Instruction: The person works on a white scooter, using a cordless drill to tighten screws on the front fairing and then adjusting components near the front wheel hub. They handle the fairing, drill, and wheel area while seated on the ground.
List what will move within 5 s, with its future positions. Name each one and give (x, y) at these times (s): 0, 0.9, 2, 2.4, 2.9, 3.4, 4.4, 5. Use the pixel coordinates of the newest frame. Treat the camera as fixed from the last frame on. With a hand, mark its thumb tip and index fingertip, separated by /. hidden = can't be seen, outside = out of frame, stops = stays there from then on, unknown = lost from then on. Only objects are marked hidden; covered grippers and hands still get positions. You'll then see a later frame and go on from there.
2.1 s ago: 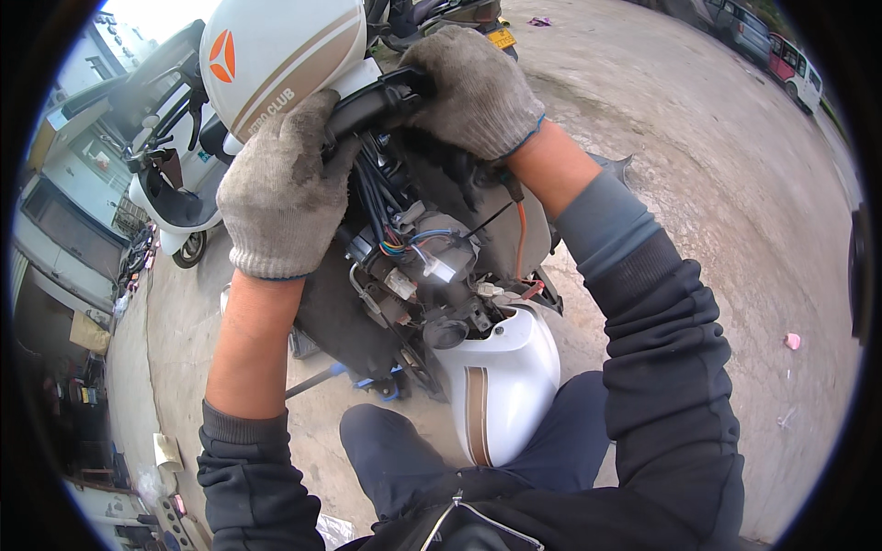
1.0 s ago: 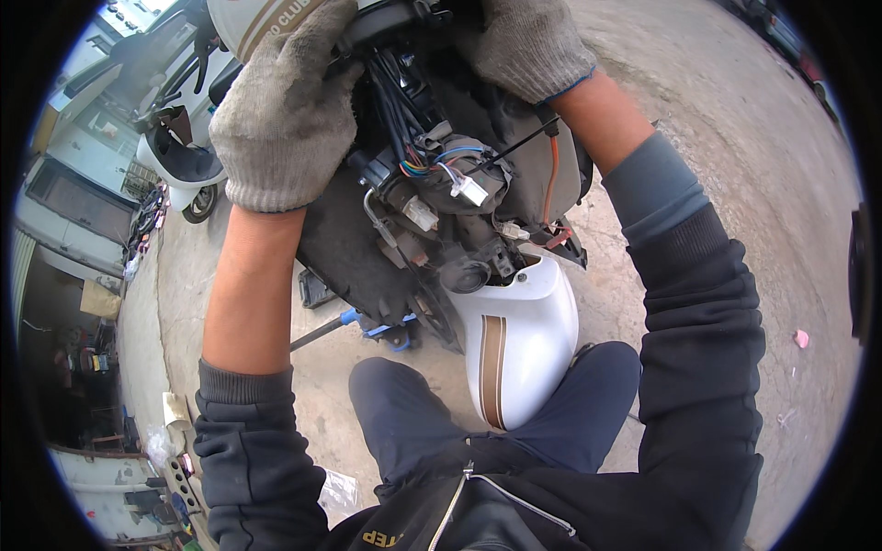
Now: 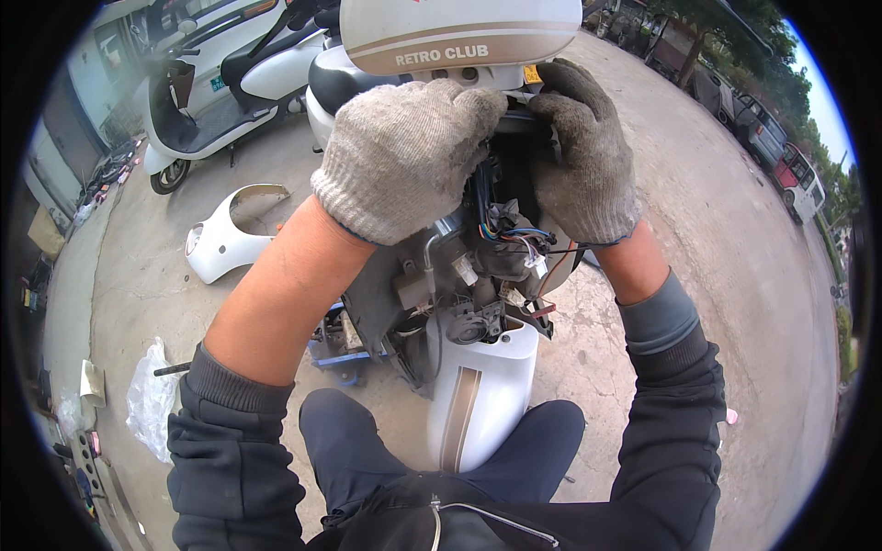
left hand: (469, 151)/(494, 109) (469, 150)/(482, 117) (464, 153)/(470, 127) (472, 137)/(478, 111) (490, 110)/(512, 78) (470, 115)/(493, 83) (470, 119)/(487, 88) (485, 100)/(510, 66)
right hand: (540, 131)/(536, 96) (525, 149)/(539, 113) (531, 120)/(537, 70) (532, 122)/(537, 65) (540, 110)/(530, 79) (541, 93)/(535, 67) (543, 111)/(545, 110) (523, 95)/(545, 58)

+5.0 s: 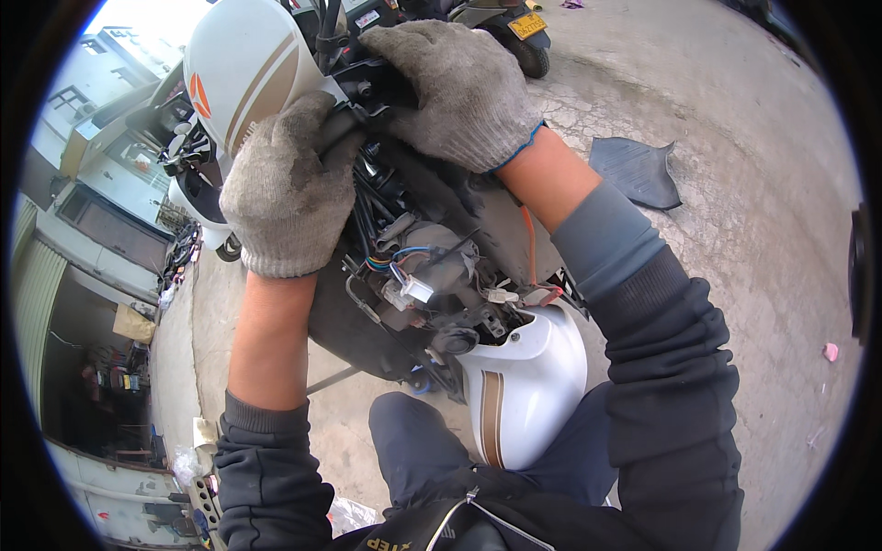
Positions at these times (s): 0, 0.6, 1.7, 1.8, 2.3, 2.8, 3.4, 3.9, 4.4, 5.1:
black plastic tray: hidden hidden hidden hidden (351, 324) (351, 324) (366, 319) (330, 327) (344, 452) (382, 463)
black scooter inner fairing panel: (413, 234) (418, 232) (440, 220) (425, 225) (448, 303) stops
left hand: (337, 133)/(321, 97) (325, 176)/(265, 135) (350, 168)/(300, 123) (340, 200)/(290, 158) (350, 429)/(353, 434) (361, 348)/(369, 353) (392, 325)/(392, 332) (344, 346)/(349, 350) (363, 466)/(371, 468) (391, 462)/(388, 470)
right hand: (381, 97)/(374, 49) (387, 122)/(363, 70) (434, 124)/(448, 26) (475, 139)/(516, 26) (417, 388)/(407, 334) (431, 339)/(451, 295) (535, 417)/(529, 394) (476, 377)/(466, 354) (463, 332)/(451, 322) (453, 321)/(446, 309)

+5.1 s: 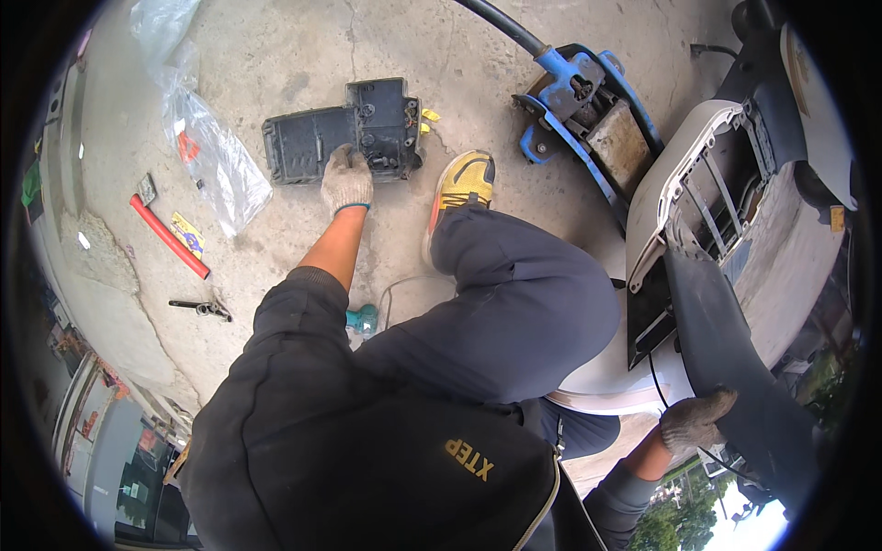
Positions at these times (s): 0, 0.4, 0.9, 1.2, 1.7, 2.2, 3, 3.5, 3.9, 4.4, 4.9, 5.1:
left hand: (361, 150)/(340, 148) (393, 124)/(394, 123) (369, 127)/(365, 123) (374, 122)/(373, 118) (372, 124)/(366, 120) (371, 115)/(361, 127) (381, 113)/(368, 119) (366, 128)/(365, 119) (382, 112)/(375, 109) (384, 120)/(376, 122) (380, 112)/(391, 95) (415, 65)/(445, 51)
right hand: (723, 387)/(734, 380) (724, 394)/(732, 385) (727, 397)/(728, 384) (716, 403)/(726, 398) (706, 405)/(722, 400) (709, 405)/(719, 405) (709, 407)/(717, 406) (710, 406)/(716, 404) (715, 405)/(720, 405) (714, 397)/(723, 393) (722, 361)/(759, 385) (694, 388)/(742, 386)

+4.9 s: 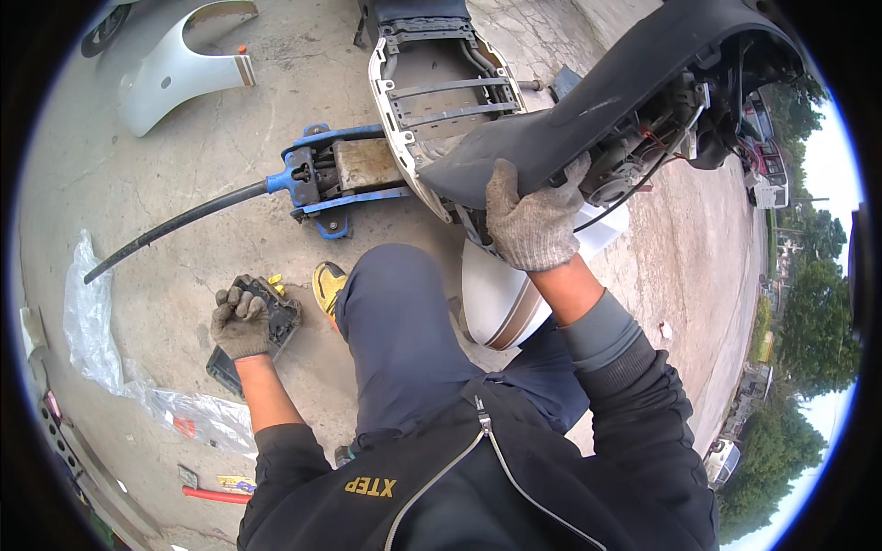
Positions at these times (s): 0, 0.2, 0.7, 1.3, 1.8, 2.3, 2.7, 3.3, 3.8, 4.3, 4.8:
teal cordless drill: hidden hidden (452, 462) (452, 462) (452, 462) (450, 458) (439, 450) (426, 432) (521, 449) (686, 423) (673, 386)
left hand: (224, 310)/(219, 297) (186, 282)/(188, 266) (322, 106)/(343, 94) (326, 35)/(358, 17) (374, 37)/(390, 38) (515, 33)/(532, 39) (575, 61)/(594, 62) (568, 121)/(588, 136) (594, 241)/(583, 252) (668, 237)/(684, 225) (689, 184)/(700, 176)
right hand: (500, 165)/(553, 118) (494, 211)/(543, 144) (616, 417)/(607, 413) (511, 487)/(501, 487) (497, 491)/(493, 492) (436, 469)/(439, 468) (422, 458)/(428, 458) (402, 431)/(408, 429) (506, 451)/(498, 440) (666, 429)/(687, 390) (630, 402)/(646, 373)

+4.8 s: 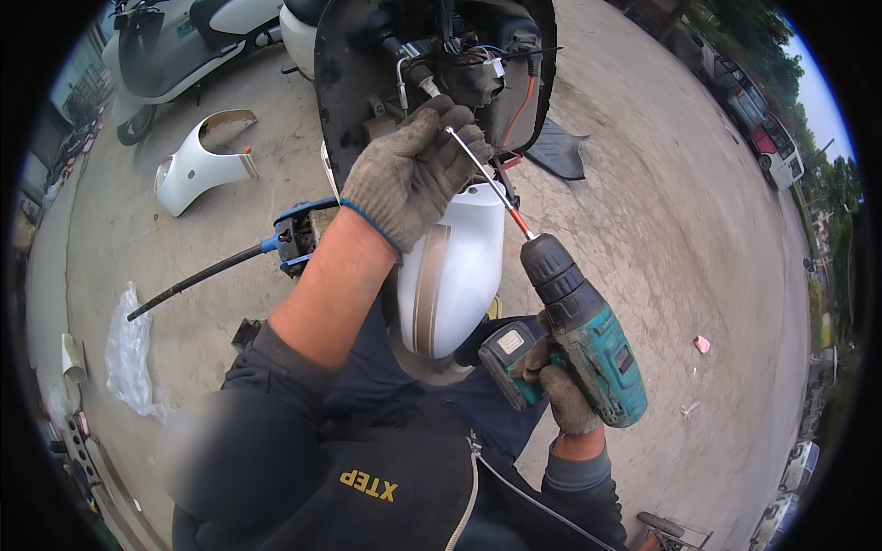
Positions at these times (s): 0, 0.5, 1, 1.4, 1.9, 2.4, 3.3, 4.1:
teal cordless drill: (586, 344) (573, 312) (572, 298) (571, 284) (565, 267) (540, 294) (579, 199) (573, 197)
left hand: (419, 113)/(444, 103) (396, 97)/(421, 83) (391, 88)/(416, 75) (394, 87)/(416, 74) (392, 79)/(419, 72) (401, 74)/(419, 72) outside outside
right hand: (533, 374)/(537, 332) (529, 351)/(531, 290) (527, 338)/(527, 281) (532, 328)/(526, 292) (537, 316)/(524, 288) (491, 309)/(497, 287) (526, 220)/(521, 189) (512, 215)/(519, 179)

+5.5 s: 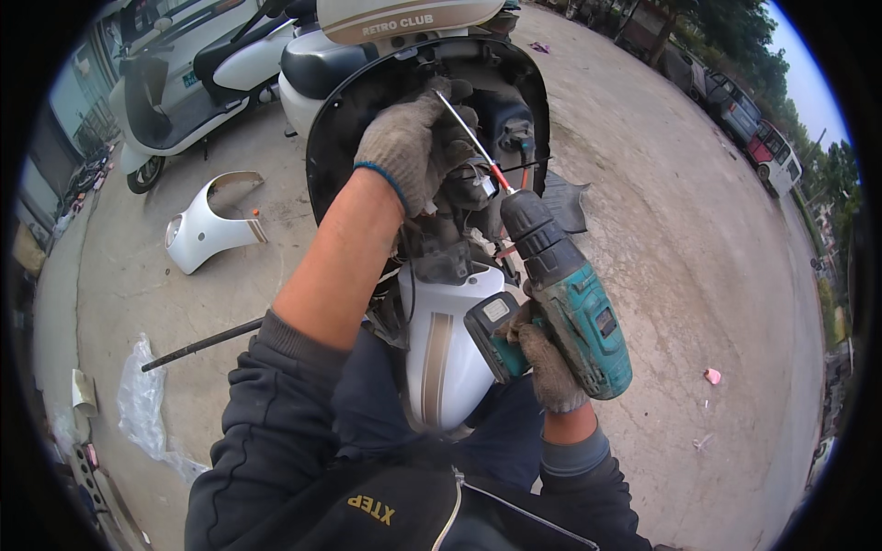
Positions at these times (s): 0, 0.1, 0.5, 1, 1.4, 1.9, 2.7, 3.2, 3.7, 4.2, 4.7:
teal cordless drill: (568, 309) (580, 318) (604, 319) (590, 316) (591, 315) (600, 314) (596, 295) (593, 276) (607, 261) (620, 249) (609, 253)
left hand: (445, 91)/(463, 97) (461, 91)/(475, 103) (498, 85)/(508, 84) (490, 96)/(501, 85) (488, 97)/(506, 86) (492, 95)/(508, 88) (492, 82)/(516, 79) (492, 86)/(521, 80) (497, 85)/(522, 79) (503, 91)/(526, 83) (507, 93)/(526, 86)
right hand: (511, 330)/(522, 291) (521, 338)/(526, 316) (551, 336)/(560, 298) (537, 335)/(550, 294) (540, 336)/(551, 294) (552, 334)/(559, 298) (544, 317)/(552, 274) (539, 296)/(551, 255) (556, 282)/(559, 253) (575, 278)/(575, 244) (569, 274)/(580, 247)

